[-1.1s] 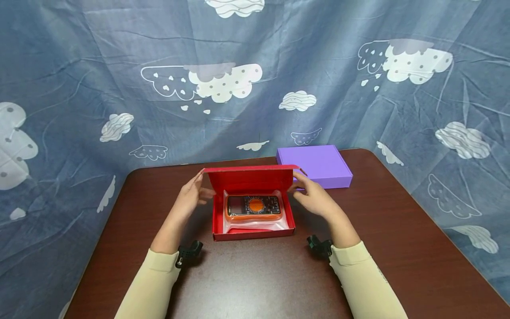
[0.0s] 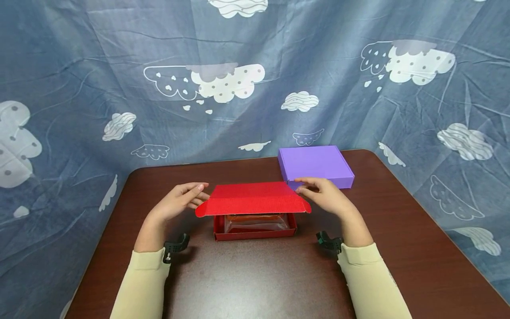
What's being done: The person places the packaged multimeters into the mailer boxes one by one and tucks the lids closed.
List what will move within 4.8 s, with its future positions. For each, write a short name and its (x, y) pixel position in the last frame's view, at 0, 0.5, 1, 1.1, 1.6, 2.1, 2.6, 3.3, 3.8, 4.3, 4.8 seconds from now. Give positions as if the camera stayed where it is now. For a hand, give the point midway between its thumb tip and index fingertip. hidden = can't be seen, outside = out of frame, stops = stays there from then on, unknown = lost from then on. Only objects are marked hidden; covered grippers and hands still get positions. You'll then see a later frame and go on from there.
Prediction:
left hand: (214, 189) (221, 205) (224, 212) (224, 212) (215, 224) (217, 225) (220, 220) (222, 220) (228, 217) stops
right hand: (308, 189) (305, 200) (302, 208) (302, 208) (306, 214) (302, 211) stops

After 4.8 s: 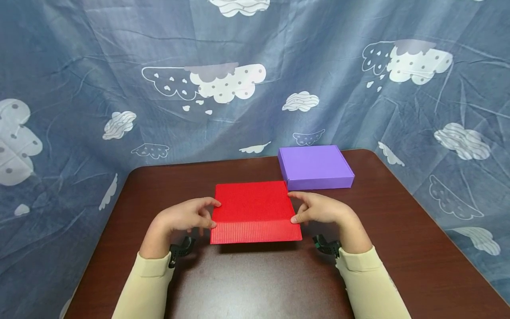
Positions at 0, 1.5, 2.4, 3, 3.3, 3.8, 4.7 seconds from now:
left hand: (227, 218) (230, 220) (225, 225) (224, 231) (225, 233) (226, 238) (230, 234)
right hand: (300, 209) (300, 215) (306, 219) (307, 223) (307, 228) (308, 231) (300, 229)

